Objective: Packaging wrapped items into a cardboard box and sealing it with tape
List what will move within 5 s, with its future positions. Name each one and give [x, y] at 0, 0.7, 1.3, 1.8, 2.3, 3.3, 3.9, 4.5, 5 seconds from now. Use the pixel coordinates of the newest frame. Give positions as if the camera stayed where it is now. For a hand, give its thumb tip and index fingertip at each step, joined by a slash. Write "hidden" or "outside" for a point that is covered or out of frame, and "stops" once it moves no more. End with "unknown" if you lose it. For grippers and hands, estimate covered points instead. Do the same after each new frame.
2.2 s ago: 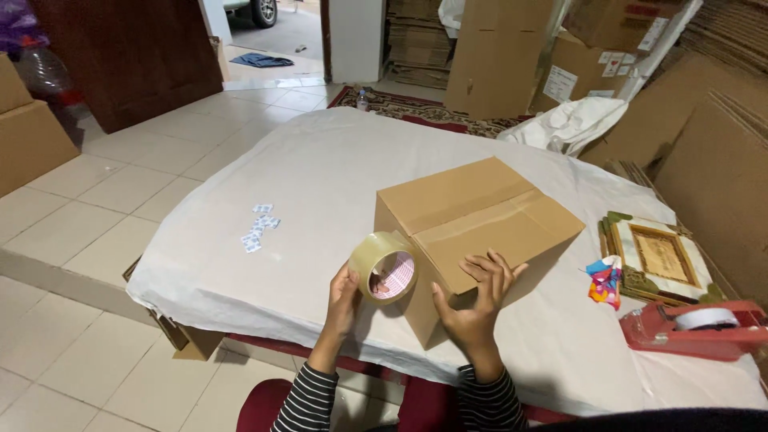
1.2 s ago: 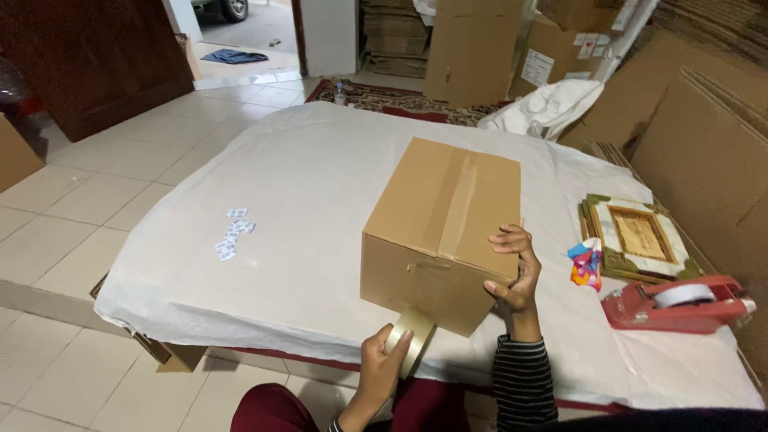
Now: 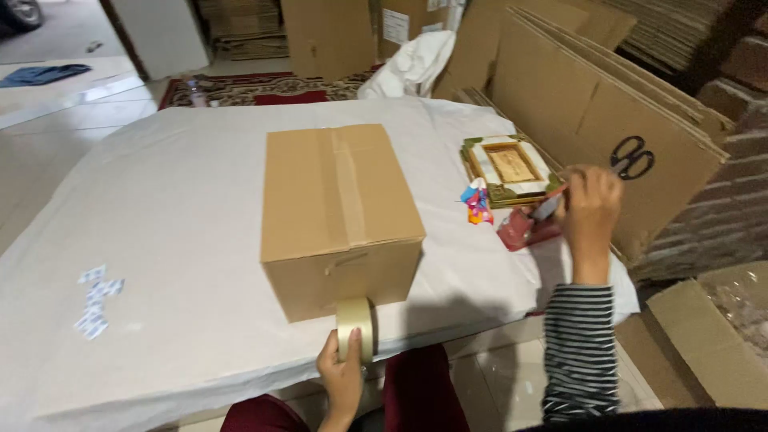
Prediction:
black-handled scissors: [614, 167] [619, 171] [672, 138] [582, 225] [456, 308] [411, 292] [407, 289] [406, 293] [405, 296]
left hand: [355, 332]/[357, 343] [356, 332]/[356, 351] [352, 335]/[353, 352] [351, 334]/[342, 363] [355, 336]/[360, 334] [355, 332]/[356, 312] [351, 323]/[358, 321] stops
right hand: [565, 198]/[567, 175] [629, 157]/[631, 146] [683, 150]/[690, 143] [599, 239]/[594, 209] [487, 319]/[494, 327] [433, 314]/[445, 290] [427, 306]/[437, 288] [425, 308]/[444, 293] [425, 312]/[442, 297]

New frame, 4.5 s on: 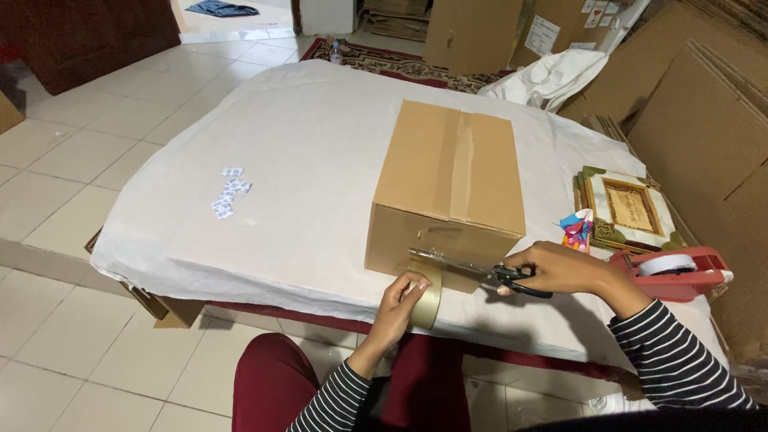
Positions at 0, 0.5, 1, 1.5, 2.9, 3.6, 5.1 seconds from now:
roll of clear packing tape: [424, 298] [424, 300] [421, 302] [417, 304] [435, 312] [467, 328] [501, 349]
black-handled scissors: [488, 271] [487, 274] [486, 282] [506, 289] [552, 268] [562, 273] [562, 273]
left hand: [424, 281]/[430, 282] [424, 284]/[429, 287] [420, 292]/[426, 298] [418, 304]/[422, 309] [437, 321]/[418, 287] [468, 346]/[450, 312] [494, 374]/[494, 347]
right hand: [499, 294]/[520, 289] [497, 298]/[518, 292] [497, 304]/[518, 303] [513, 319]/[542, 311] [541, 291]/[560, 286] [493, 321]/[492, 319] [519, 378]/[532, 360]

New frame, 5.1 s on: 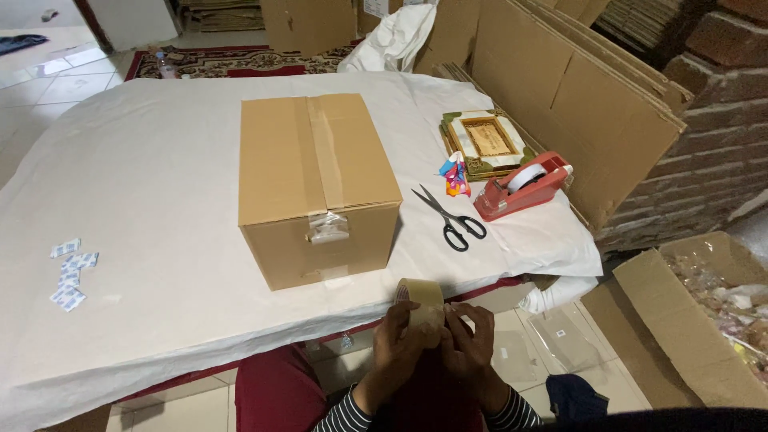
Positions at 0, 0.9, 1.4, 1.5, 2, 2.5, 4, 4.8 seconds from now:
roll of clear packing tape: [419, 311] [441, 318] [461, 313] [485, 297] [554, 230] [547, 233] stops
left hand: [425, 332]/[417, 308] [447, 332]/[442, 314] [458, 331]/[454, 323] [456, 335]/[433, 292] [413, 318]/[402, 294] [329, 293]/[328, 284] [317, 240]/[316, 251] [321, 238]/[316, 251]
right hand: [443, 329]/[448, 307] [458, 334]/[479, 297] [479, 331]/[502, 318] [517, 310]/[522, 312] [552, 240]/[559, 238] [505, 229]/[510, 227] [338, 236]/[339, 250] [336, 236]/[344, 247]

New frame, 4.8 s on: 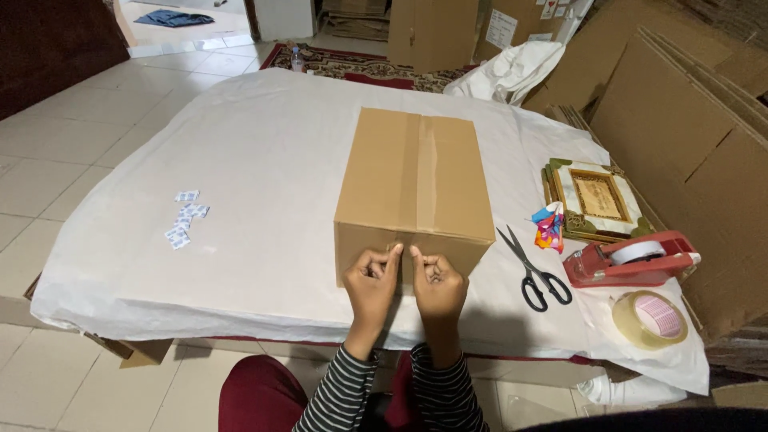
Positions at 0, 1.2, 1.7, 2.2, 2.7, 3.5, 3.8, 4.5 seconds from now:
brown cardboard box: [413, 199] [413, 199] [413, 199] [406, 198] [414, 196] [394, 206] [385, 222] [385, 216]
left hand: [399, 250]/[392, 260] [438, 234]/[425, 208] [434, 233]/[420, 221] [440, 231]/[423, 209] [439, 232]/[423, 210] [371, 223]/[368, 206] [343, 225]/[352, 221] [338, 226]/[349, 218]
right hand: [414, 252]/[418, 265] [377, 279]/[390, 244] [394, 214]/[409, 183] [372, 138]/[400, 111] [388, 109]/[420, 128] [454, 131]/[480, 142] [356, 222]/[391, 188] [385, 138]/[423, 122]

